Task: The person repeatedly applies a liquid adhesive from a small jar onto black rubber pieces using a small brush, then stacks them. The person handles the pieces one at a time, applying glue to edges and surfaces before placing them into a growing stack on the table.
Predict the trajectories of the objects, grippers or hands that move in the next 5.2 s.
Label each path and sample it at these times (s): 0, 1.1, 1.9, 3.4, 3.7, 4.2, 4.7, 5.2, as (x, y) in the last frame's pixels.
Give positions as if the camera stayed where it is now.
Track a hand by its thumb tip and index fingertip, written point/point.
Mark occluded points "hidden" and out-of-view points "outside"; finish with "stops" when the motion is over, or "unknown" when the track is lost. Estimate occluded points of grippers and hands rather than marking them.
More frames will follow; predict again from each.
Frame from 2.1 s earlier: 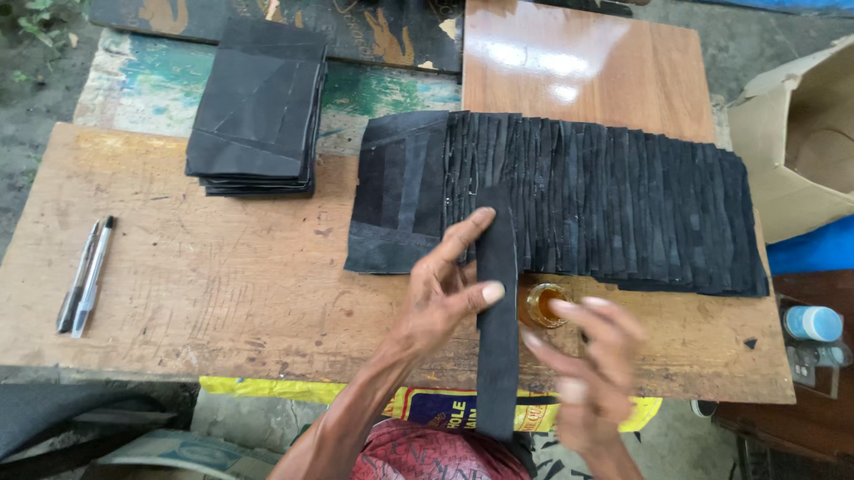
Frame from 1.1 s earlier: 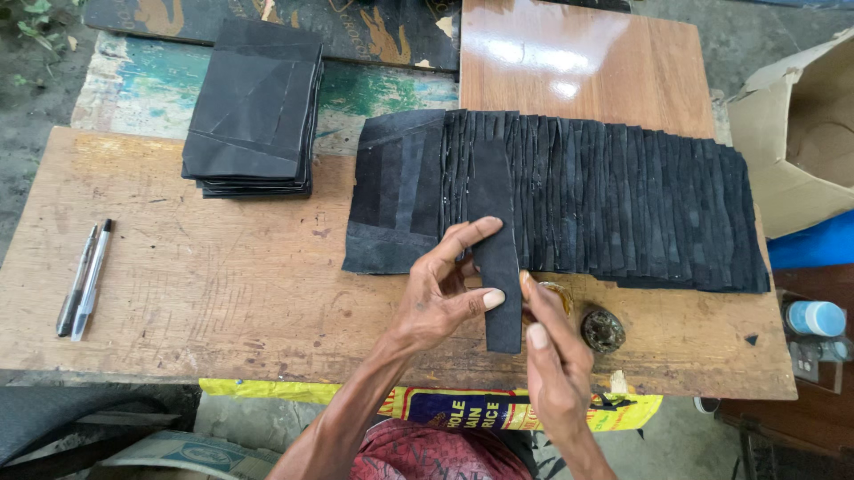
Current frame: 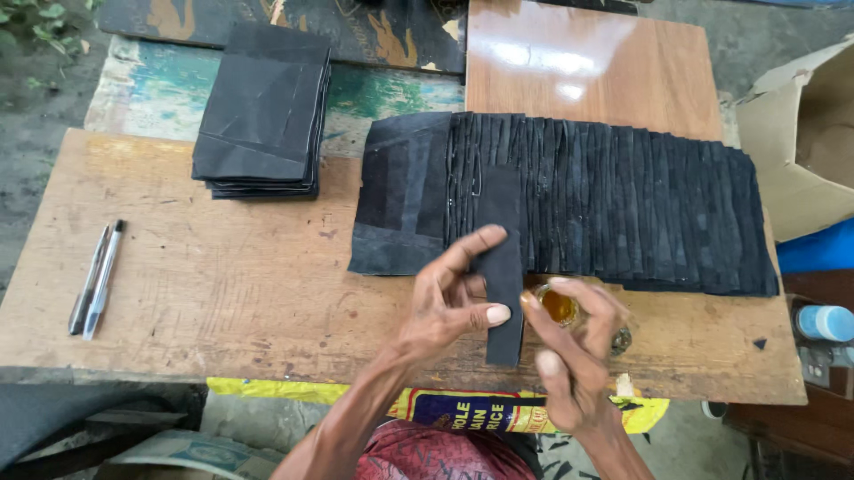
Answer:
narrow black rubber strip: (502, 264) (410, 201) (434, 205) hidden hidden hidden hidden hidden
left hand: (504, 312)/(494, 233) (412, 228)/(406, 151) (428, 221)/(430, 162) outside outside outside outside outside
right hand: (544, 350)/(528, 299) (583, 308)/(577, 272) (536, 325)/(600, 268) outside outside outside outside outside

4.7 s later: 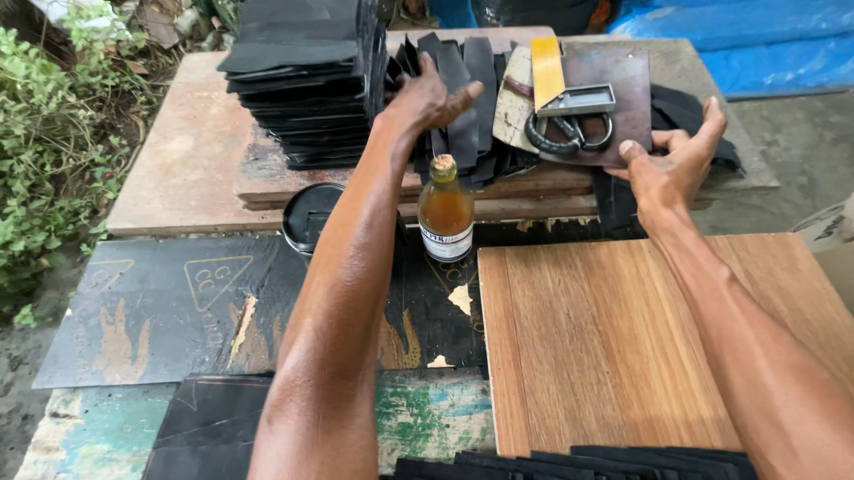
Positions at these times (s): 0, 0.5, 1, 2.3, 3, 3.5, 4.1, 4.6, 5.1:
reddish-brown template board: (594, 104) (600, 118) (584, 119) (584, 119) hidden hidden hidden hidden hidden
bundle of black rubber strips: (411, 87) (414, 90) (414, 85) hidden outside outside outside stops
wide black patchwork rubber panel: (220, 437) (220, 437) (220, 437) (220, 437) (220, 437) (220, 437) outside outside outside
left hand: (488, 84)/(425, 51) (469, 128)/(411, 81) (473, 122)/(409, 89) unknown
right hand: (627, 149)/(709, 100) (630, 177)/(719, 105) (597, 183)/(686, 113) (690, 203)/(766, 150) outside outside outside outside outside

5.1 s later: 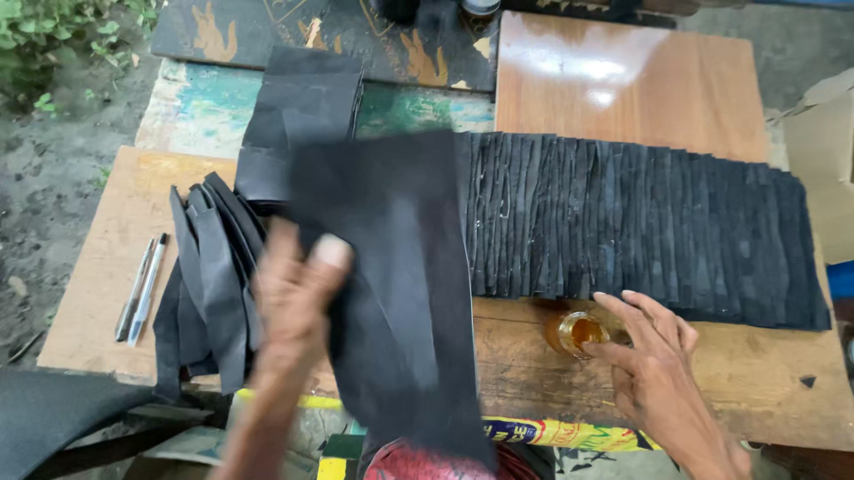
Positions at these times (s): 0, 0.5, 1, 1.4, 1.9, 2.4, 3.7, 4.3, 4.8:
wide black patchwork rubber panel: (390, 293) (518, 364) (523, 365) (527, 362) (516, 349) (507, 334) (499, 330) (495, 286) (511, 285)
left hand: (338, 249)/(318, 205) (507, 363)/(505, 322) (515, 362)/(513, 327) (517, 355)/(515, 318) (510, 338)/(506, 309) (503, 324)/(495, 298) (498, 318)/(487, 288) (487, 337)/(480, 287) (507, 338)/(499, 288)
right hand: (626, 373)/(588, 341) (630, 312)/(632, 267) (620, 321)/(617, 277) (623, 323)/(621, 273) (617, 349)/(599, 294) (602, 367)/(589, 317) (615, 379)/(596, 328) (643, 351)/(616, 338) (607, 349)/(598, 300)

